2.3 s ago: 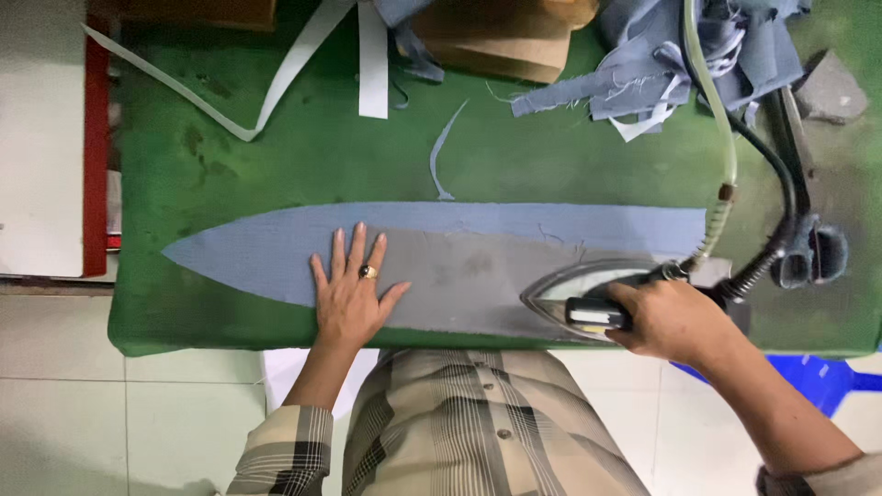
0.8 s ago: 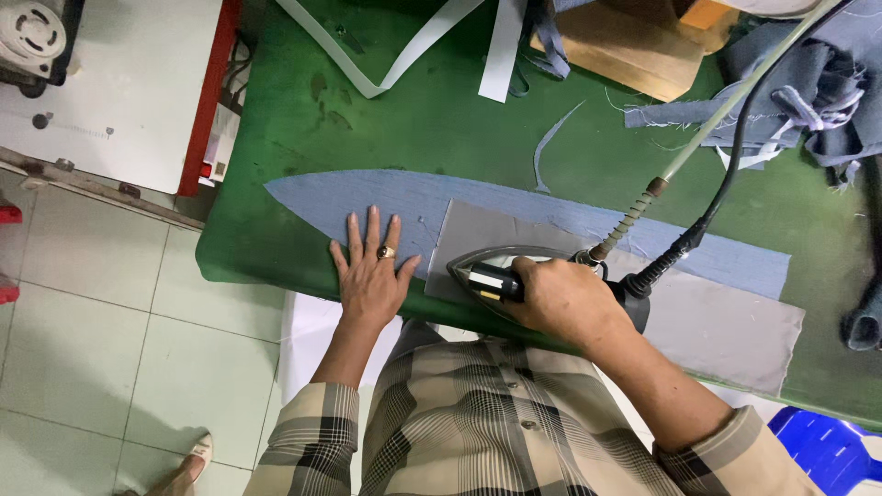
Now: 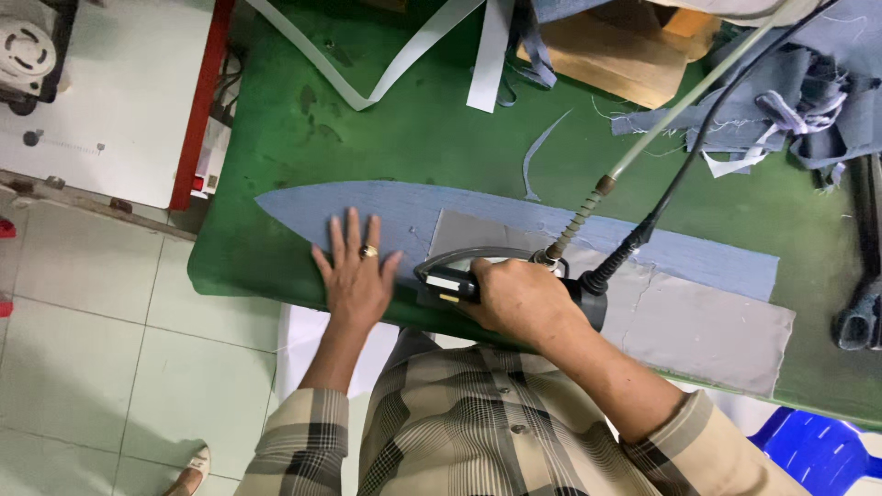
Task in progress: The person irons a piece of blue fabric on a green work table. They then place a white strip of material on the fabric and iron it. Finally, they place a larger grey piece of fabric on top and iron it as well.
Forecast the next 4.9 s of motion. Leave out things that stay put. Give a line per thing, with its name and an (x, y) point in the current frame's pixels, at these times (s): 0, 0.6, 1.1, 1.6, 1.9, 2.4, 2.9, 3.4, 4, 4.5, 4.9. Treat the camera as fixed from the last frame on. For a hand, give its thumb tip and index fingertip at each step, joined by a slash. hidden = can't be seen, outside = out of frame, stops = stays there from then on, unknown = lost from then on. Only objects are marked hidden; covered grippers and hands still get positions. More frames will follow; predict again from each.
black steam iron: (510, 289) (497, 284) stops
left hand: (398, 252)/(375, 216) (377, 230)/(346, 196) (377, 231)/(346, 197) (377, 233)/(345, 198) (378, 233)/(346, 199) (377, 231)/(345, 196) (423, 312)/(418, 317) (493, 323)/(466, 327) (454, 334)/(445, 326) (418, 299)/(376, 259) (419, 301)/(377, 259)
right hand: (468, 308)/(485, 286) (457, 300)/(470, 283) (453, 293)/(464, 278) (450, 297)/(465, 280) (449, 299)/(465, 280) (439, 252)/(448, 267) (431, 282)/(452, 274) (434, 298)/(450, 273) (434, 316)/(456, 278) (442, 305)/(460, 280) (444, 306)/(461, 281)

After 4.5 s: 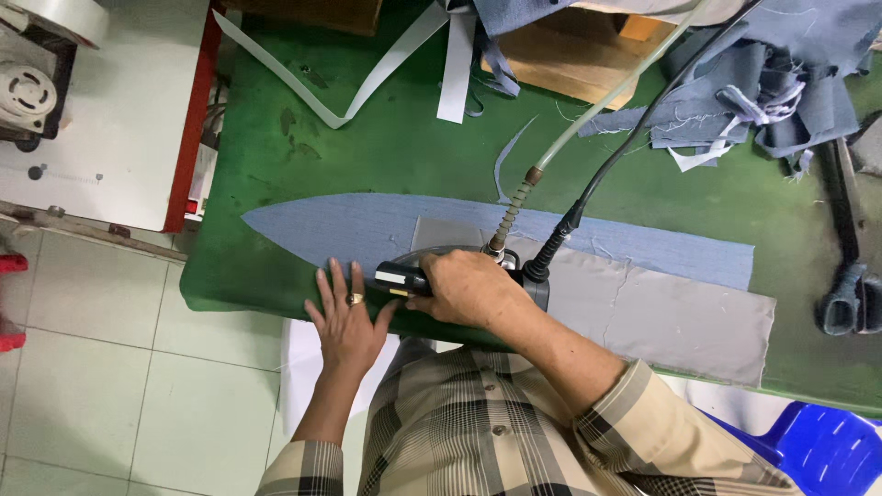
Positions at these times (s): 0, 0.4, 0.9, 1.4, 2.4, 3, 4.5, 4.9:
left hand: (397, 303)/(355, 266) (399, 305)/(357, 267) (400, 307)/(358, 266) (399, 306)/(357, 265) (400, 306)/(358, 265) (399, 307)/(357, 267) (389, 305)/(357, 264) (392, 312)/(372, 279)
right hand: (412, 304)/(431, 280) (414, 304)/(431, 281) (414, 304)/(432, 279) (414, 303)/(434, 280) (415, 303)/(433, 278) (408, 312)/(427, 271) (497, 331)/(513, 326) (412, 302)/(436, 275)

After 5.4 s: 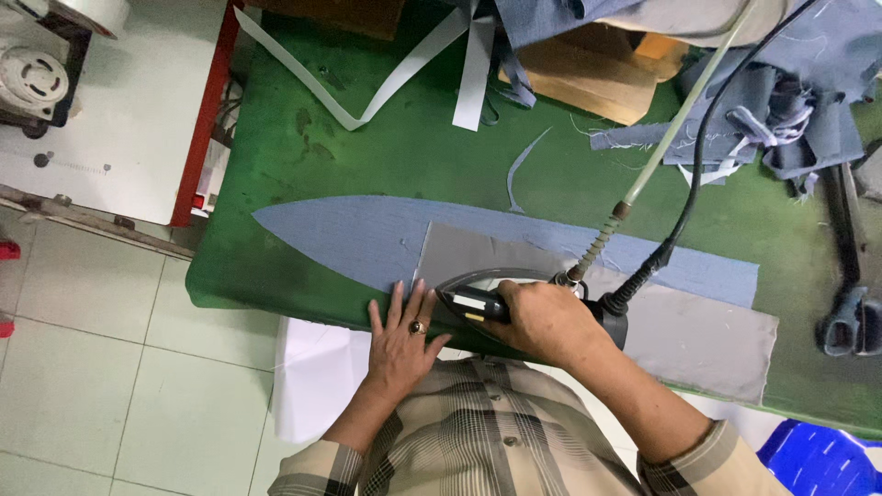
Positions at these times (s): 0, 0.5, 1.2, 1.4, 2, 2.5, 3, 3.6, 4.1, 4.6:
black steam iron: (532, 310) (495, 294) (483, 298) (471, 291) (445, 273) (441, 265) (448, 281) (460, 295) (470, 307) (469, 275)
left hand: (451, 338)/(434, 293) (396, 299)/(376, 264) (388, 233)/(384, 231) (379, 228)/(375, 227) (357, 267)/(335, 227) (358, 268)/(333, 236) (359, 267)/(331, 236) (359, 267)/(332, 236) (359, 269)/(333, 237) (408, 316)/(398, 298)
right hand: (492, 328)/(509, 306) (452, 311)/(471, 292) (442, 313)/(458, 293) (430, 306)/(445, 288) (406, 287)/(422, 270) (398, 275)/(419, 260) (404, 295)/(426, 273) (414, 305)/(436, 285) (424, 321)/(446, 303) (429, 284)/(445, 270)

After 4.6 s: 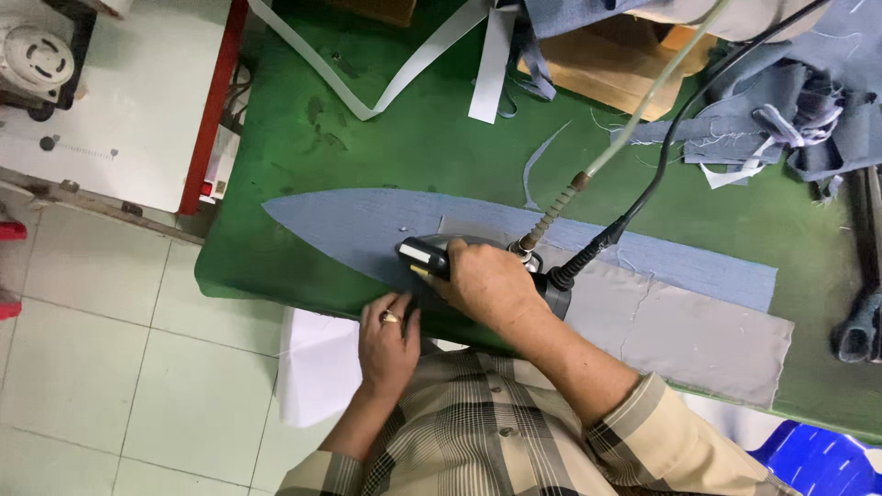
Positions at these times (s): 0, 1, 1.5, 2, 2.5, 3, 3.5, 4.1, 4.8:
black steam iron: (485, 274) (528, 312) (511, 308) (483, 299) (474, 291) stops
left hand: (420, 312)/(411, 294) (436, 312)/(441, 310) (428, 307)/(430, 305) (397, 290)/(383, 250) (394, 290)/(367, 247) stops
right hand: (445, 282)/(461, 269) (488, 325)/(510, 304) (467, 321)/(491, 304) (439, 313)/(462, 294) (432, 301)/(451, 283) (437, 288)/(450, 282) (431, 298)/(449, 280) stops

